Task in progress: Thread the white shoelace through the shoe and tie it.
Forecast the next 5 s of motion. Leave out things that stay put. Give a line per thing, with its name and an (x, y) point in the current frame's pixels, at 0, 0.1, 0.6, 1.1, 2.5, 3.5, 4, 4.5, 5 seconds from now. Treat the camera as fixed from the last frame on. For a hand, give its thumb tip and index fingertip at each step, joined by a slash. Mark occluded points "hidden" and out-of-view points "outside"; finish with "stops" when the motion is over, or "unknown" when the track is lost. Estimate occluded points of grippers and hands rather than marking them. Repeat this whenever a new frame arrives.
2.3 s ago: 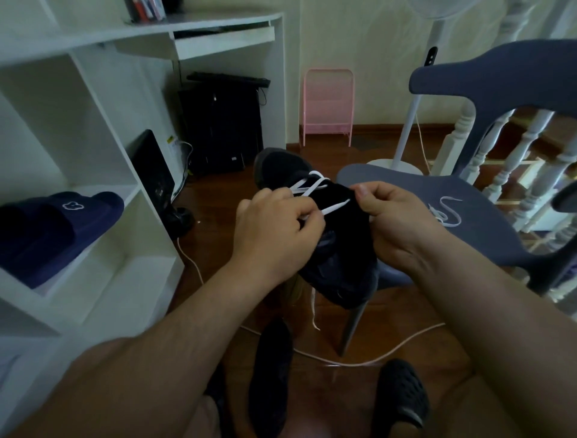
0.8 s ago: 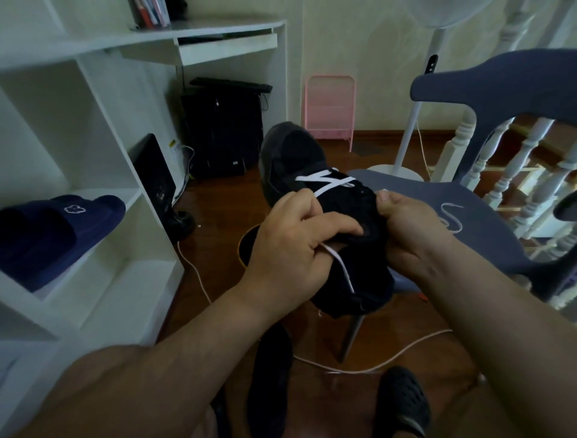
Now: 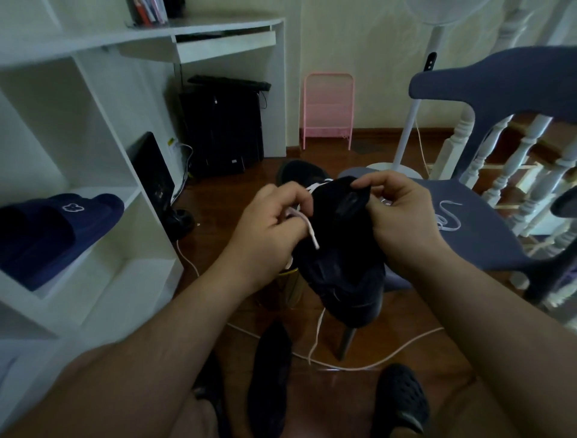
black sneaker: (335, 242) (333, 242) (335, 246) (333, 253) (331, 254) (325, 253) (324, 258) (337, 274) (315, 274)
white shoelace: (303, 213) (302, 203) (291, 224) (282, 224) (283, 236) (287, 208) (293, 219) (274, 283) (317, 227)
left hand: (301, 225)/(312, 215) (292, 211)/(288, 221) (307, 220)/(311, 221) (256, 219)/(273, 180) (278, 237)/(292, 237) (309, 205)/(299, 203) (314, 212)/(317, 209) (304, 211)/(314, 219) (321, 226)/(321, 223)
right hand: (362, 196)/(352, 188) (362, 197)/(354, 191) (359, 197)/(356, 190) (352, 203)/(350, 198) (354, 203)/(344, 199) (344, 202)/(340, 194) (341, 211)/(317, 208) (345, 215)/(341, 210) (343, 231)/(328, 216)

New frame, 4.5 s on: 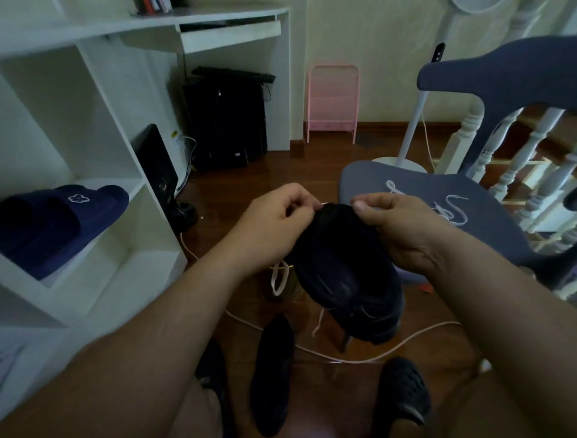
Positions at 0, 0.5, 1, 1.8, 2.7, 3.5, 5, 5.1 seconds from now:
black sneaker: (343, 266) (321, 266) (321, 276) (325, 234) (322, 196) (305, 202) (309, 248) (313, 256)
white shoelace: (280, 275) (324, 219) (323, 207) (323, 189) (325, 168) (316, 181) (351, 220) (355, 223)
left hand: (311, 203)/(321, 211) (328, 218)/(328, 215) (325, 224)/(326, 221) (294, 196)/(276, 222) (285, 196)/(289, 204) (263, 180)/(267, 174) (286, 206)/(295, 213) (293, 212)/(299, 218)
right hand: (352, 208)/(347, 203) (350, 223)/(335, 208) (338, 231)/(329, 219) (360, 198)/(351, 185) (368, 183)/(361, 184) (362, 214)/(362, 219) (370, 184)/(350, 172) (355, 190)/(342, 176)

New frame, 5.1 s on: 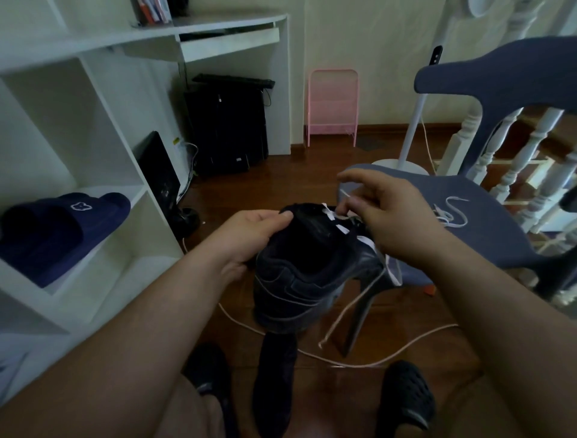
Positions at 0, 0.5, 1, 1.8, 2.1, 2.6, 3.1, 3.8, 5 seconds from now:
black sneaker: (311, 260) (313, 260) (320, 257) (325, 262) (332, 266) (329, 266) (325, 262) (307, 221) (322, 183)
white shoelace: (352, 228) (361, 245) (362, 235) (387, 264) (390, 274) (390, 271) (364, 267) (317, 188) (318, 169)
left hand: (290, 217)/(296, 223) (288, 219)/(298, 221) (292, 217)/(303, 221) (301, 217)/(308, 222) (308, 222)/(313, 224) (309, 222)/(314, 221) (320, 228)/(314, 216) (278, 211)/(270, 182) (263, 216)/(259, 193)
right hand: (350, 194)/(337, 180) (331, 207)/(325, 212) (351, 191)/(345, 199) (333, 212)/(333, 216) (329, 212)/(331, 219) (330, 209)/(333, 218) (327, 209)/(330, 216) (372, 172)/(371, 193) (367, 188)/(368, 194)

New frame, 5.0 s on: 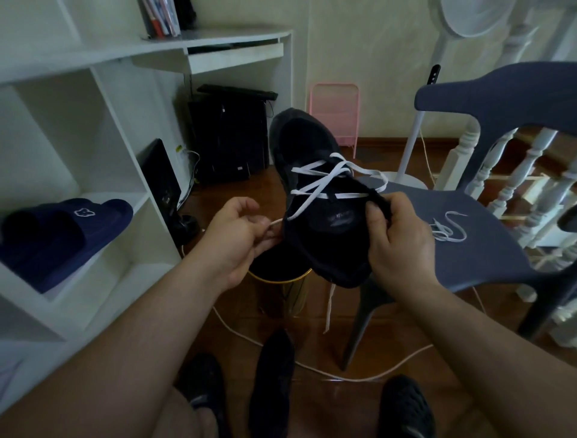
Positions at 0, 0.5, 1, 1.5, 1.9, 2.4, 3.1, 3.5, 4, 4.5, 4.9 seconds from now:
black sneaker: (326, 197) (326, 200) (333, 196) (346, 190) (335, 215) (329, 220) (314, 185) (282, 216) (283, 209) (315, 194) (328, 211)
white shoelace: (323, 182) (320, 186) (322, 182) (331, 178) (317, 190) (312, 196) (309, 189) (285, 222) (286, 217) (312, 194) (320, 194)
left hand: (267, 228)/(264, 204) (250, 220)/(259, 219) (269, 209)/(271, 226) (219, 190)/(223, 201) (187, 169)/(195, 180) (215, 193)/(221, 183) (217, 205)/(222, 200) (228, 227)/(228, 219) (239, 229)/(232, 228) (264, 227)/(264, 230) (301, 235)/(311, 233)
right hand: (371, 203)/(371, 209) (371, 201)/(373, 213) (383, 194)/(381, 202) (394, 189)/(395, 195) (377, 196)/(379, 202) (372, 198)/(370, 207) (379, 201)/(378, 194) (355, 214)/(356, 208) (358, 211)/(360, 203) (382, 197)/(387, 197) (369, 201)/(376, 212)

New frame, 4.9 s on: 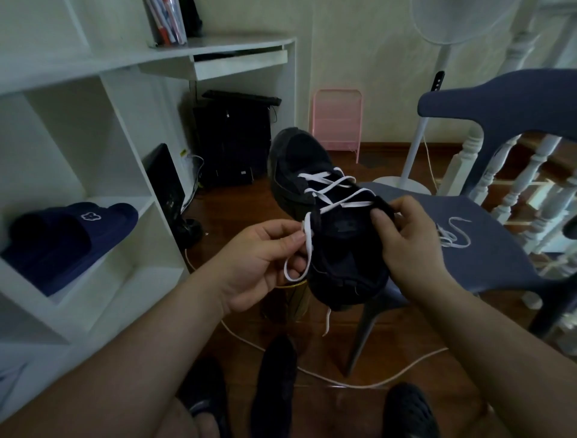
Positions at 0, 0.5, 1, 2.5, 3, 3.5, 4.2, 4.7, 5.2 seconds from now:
black sneaker: (332, 217) (317, 214) (316, 223) (330, 303) (331, 301) (321, 254) (292, 228) (297, 220) (269, 293)
white shoelace: (325, 200) (322, 213) (326, 218) (313, 256) (298, 346) (317, 216) (307, 210) (311, 212) (310, 283)
left hand: (305, 241)/(315, 239) (319, 272)/(326, 272) (312, 292)/(316, 290) (331, 251)/(328, 249) (329, 234)/(323, 231) (299, 251)/(287, 243) (260, 216)/(267, 198) (258, 211)/(264, 198) (270, 264)/(296, 256)
right hand: (372, 207)/(379, 218) (372, 209)/(369, 212) (378, 208)/(376, 209) (332, 253)/(325, 240) (338, 248)/(332, 240) (350, 227)/(348, 220) (351, 267)/(348, 272) (337, 253)/(343, 246) (329, 241)/(323, 248)

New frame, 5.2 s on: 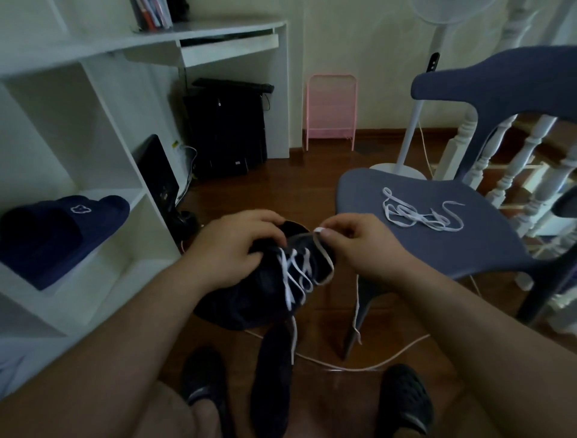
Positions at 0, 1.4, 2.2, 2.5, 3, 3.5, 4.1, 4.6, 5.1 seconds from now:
black sneaker: (261, 280) (241, 282) (282, 239) (292, 222) (316, 217) (329, 226) (326, 261) (321, 273) (308, 252)
white shoelace: (302, 269) (272, 275) (296, 236) (299, 231) (320, 217) (327, 221) (329, 232) (321, 235) (315, 224)
left hand: (262, 251)/(287, 243) (226, 252)/(248, 219) (243, 219)/(259, 211) (239, 216)/(267, 194) (279, 215)/(295, 199) (297, 245)/(316, 225) (303, 264)/(329, 196) (299, 273)/(318, 202) (293, 250)/(288, 181)
right hand: (320, 227)/(315, 234) (373, 181)/(363, 196) (334, 209)/(326, 211) (326, 213)/(319, 216) (331, 192)/(326, 192) (333, 191)/(329, 190) (341, 202)/(340, 189) (330, 209)/(322, 205) (358, 193)/(352, 191)

